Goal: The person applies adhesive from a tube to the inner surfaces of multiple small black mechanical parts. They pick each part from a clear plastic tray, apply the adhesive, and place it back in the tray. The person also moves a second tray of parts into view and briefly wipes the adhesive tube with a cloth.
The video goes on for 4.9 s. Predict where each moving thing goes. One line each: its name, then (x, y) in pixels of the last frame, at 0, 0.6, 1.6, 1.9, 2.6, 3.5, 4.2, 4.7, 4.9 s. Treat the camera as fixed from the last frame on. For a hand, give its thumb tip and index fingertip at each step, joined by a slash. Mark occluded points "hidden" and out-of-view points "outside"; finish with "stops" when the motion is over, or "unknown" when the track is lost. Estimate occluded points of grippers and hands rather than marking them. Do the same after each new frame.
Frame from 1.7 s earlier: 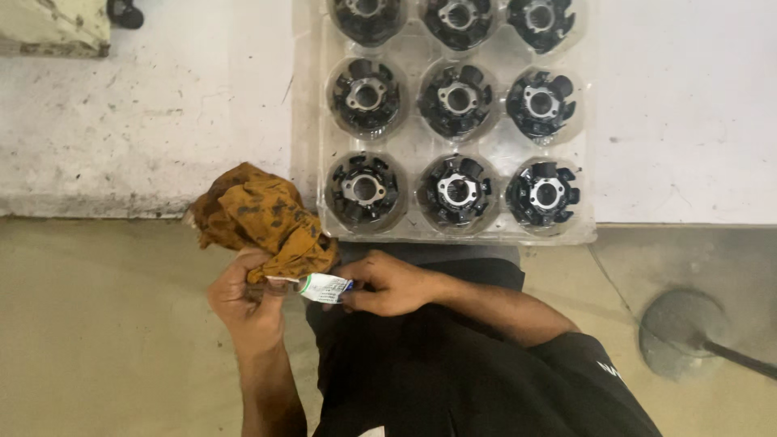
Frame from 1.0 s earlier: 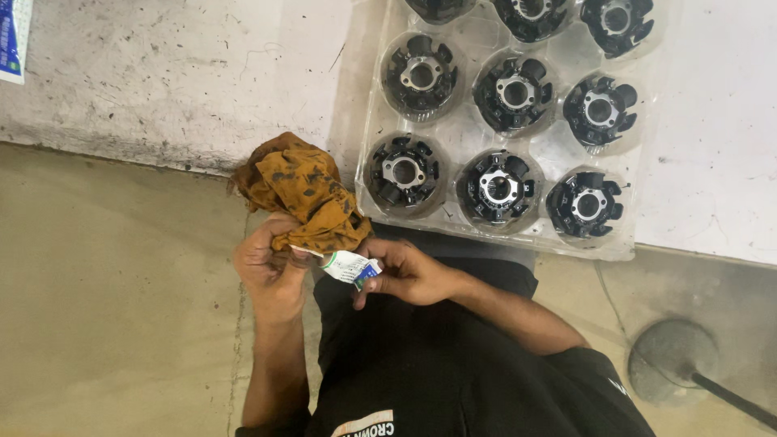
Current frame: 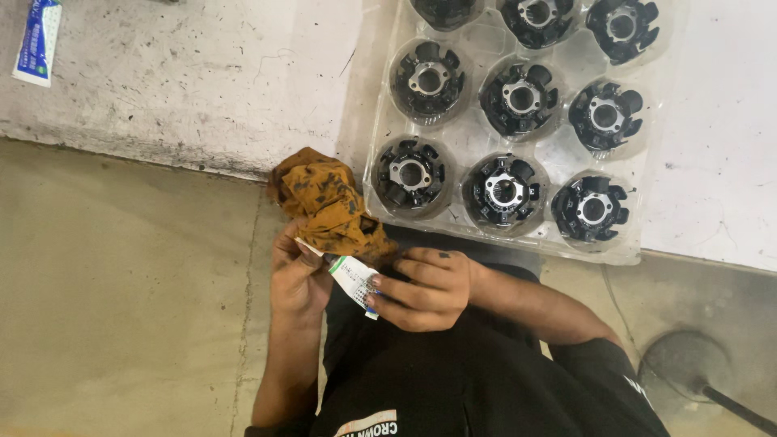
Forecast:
stained orange cloth: (328, 209) (322, 215) (333, 230) (321, 230) (107, 46) (132, 63) stops
white and blue adhesive tube: (354, 280) (383, 269) (366, 269) (349, 263) (439, 224) (534, 213) (491, 246) (481, 264) (477, 263)
black stator with metal hub: (429, 80) (429, 80) (429, 80) (429, 80) (429, 80) (427, 99) (402, 190) (415, 222) (417, 227)
left hand: (313, 249)/(317, 220) (333, 266)/(321, 261) (323, 259)/(309, 257) (302, 255)/(290, 248) (107, 63)/(110, 62) (439, 122)/(413, 98) (359, 212)/(392, 141) (391, 250)/(408, 201) (410, 252)/(423, 207)
right hand: (382, 296)/(372, 292) (402, 278)/(383, 248) (373, 271)/(377, 251) (359, 265)/(361, 250) (450, 236)/(452, 209) (541, 228)/(553, 202) (489, 257)/(513, 243) (486, 267)/(506, 268) (480, 267)/(503, 269)

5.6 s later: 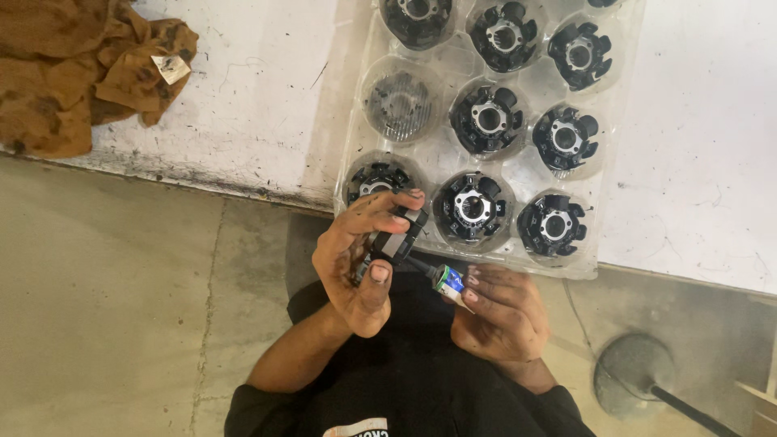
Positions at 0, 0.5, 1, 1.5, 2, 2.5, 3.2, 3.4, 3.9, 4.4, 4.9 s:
white and blue adhesive tube: (450, 284) (449, 285) (457, 280) (454, 280) (470, 268) (529, 246) (568, 264) (575, 253) (468, 284) (461, 290) (462, 293)
black stator with metal hub: (390, 244) (382, 241) (381, 237) (383, 237) (378, 223) (401, 100) stops
black stator with metal hub: (488, 118) (488, 118) (488, 118) (488, 118) (488, 118) (488, 118) (494, 135) (490, 184) (401, 224) (408, 251) (409, 245)
left hand: (385, 265)/(399, 220) (339, 244)/(371, 210) (329, 222)/(369, 192) (331, 219)/(375, 194) (319, 198)/(366, 176) (398, 56)/(409, 53) (509, 169)/(485, 126) (488, 217)/(472, 177) (377, 245)/(404, 188) (409, 277)/(425, 230) (406, 260)/(426, 218)
right hand: (453, 284)/(473, 291) (458, 285)/(471, 291) (458, 281)/(481, 287) (457, 282)/(476, 287) (465, 276)/(499, 271) (540, 261)/(552, 236) (582, 282)/(596, 273) (582, 276)/(601, 258) (467, 290)/(499, 302) (461, 299)/(488, 310) (461, 295)/(487, 311)

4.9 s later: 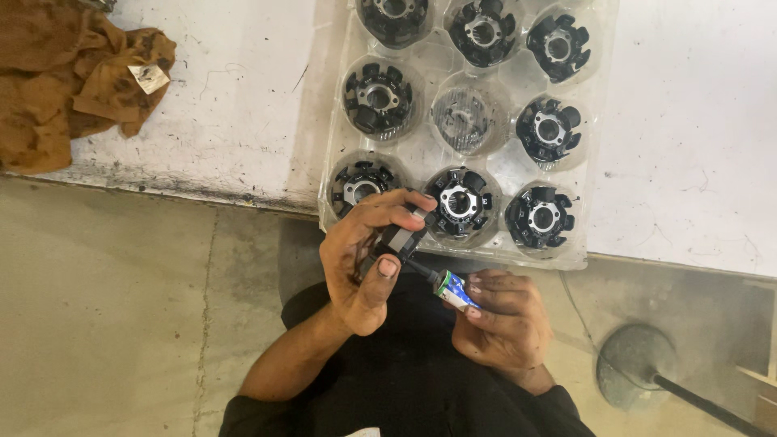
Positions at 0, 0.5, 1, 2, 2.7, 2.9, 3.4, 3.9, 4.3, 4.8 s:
white and blue adhesive tube: (453, 290) (454, 290) (470, 289) (506, 293) (537, 277) (535, 275) (553, 272) (558, 264) (535, 265) (479, 288)
black stator with metal hub: (393, 243) (395, 237) (392, 239) (385, 226) (464, 104) (464, 113) (477, 121) (469, 116) stops
black stator with metal hub: (459, 202) (459, 202) (459, 202) (459, 202) (459, 202) (459, 202) (459, 202) (459, 211) (420, 251) (370, 200)
left hand: (391, 258)/(411, 216) (371, 251)/(400, 215) (345, 229)/(381, 194) (336, 201)/(381, 179) (480, 64)/(475, 66) (481, 78)/(474, 84) (459, 135)/(486, 114) (474, 255)/(450, 210) (426, 307)/(402, 246) (339, 240)/(357, 159)
right hand: (452, 292)/(478, 306) (461, 295)/(481, 307) (465, 286)/(499, 307) (501, 299)/(541, 302) (542, 289)/(578, 292) (538, 287)/(574, 290) (556, 284)/(586, 282) (551, 279)/(588, 273) (531, 280)/(561, 278) (476, 289)/(517, 296)

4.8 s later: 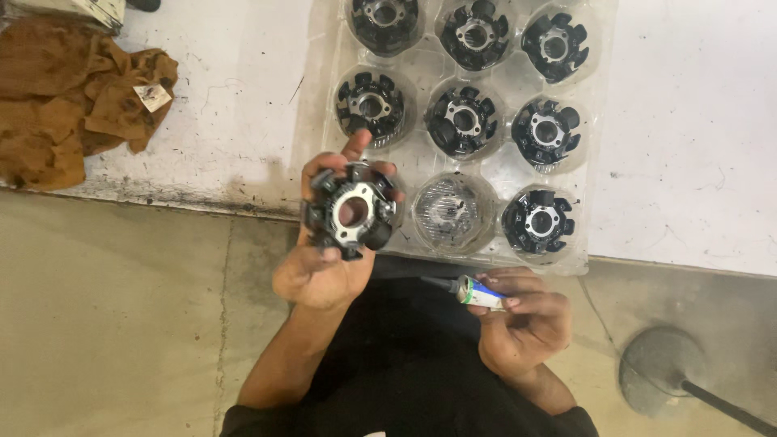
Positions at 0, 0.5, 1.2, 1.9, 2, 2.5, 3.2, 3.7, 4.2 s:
white and blue adhesive tube: (478, 294) (462, 302) (461, 308) (470, 299) (470, 300) (470, 301) (588, 298) (623, 307) (593, 283)
black stator with metal hub: (352, 211) (397, 255) (395, 252) (398, 249) (398, 250) (400, 250) (448, 206) (441, 206) (442, 210)
black stator with metal hub: (540, 221) (540, 221) (540, 221) (540, 221) (540, 221) (540, 221) (540, 221) (540, 221) (536, 237)
left hand: (325, 250)/(345, 170) (397, 286)/(406, 235) (386, 269)/(397, 228) (353, 233)/(385, 203) (354, 232)/(388, 203) (352, 228)/(397, 208) (447, 187)/(452, 168) (498, 244)/(515, 225) (531, 281)/(525, 241)
right hand: (476, 295)/(517, 302) (464, 310)/(493, 323) (464, 315)/(478, 328) (462, 303)/(497, 319) (465, 303)/(497, 320) (466, 306)/(498, 323) (584, 308)/(623, 317) (629, 318)/(660, 327) (598, 296)/(619, 297)

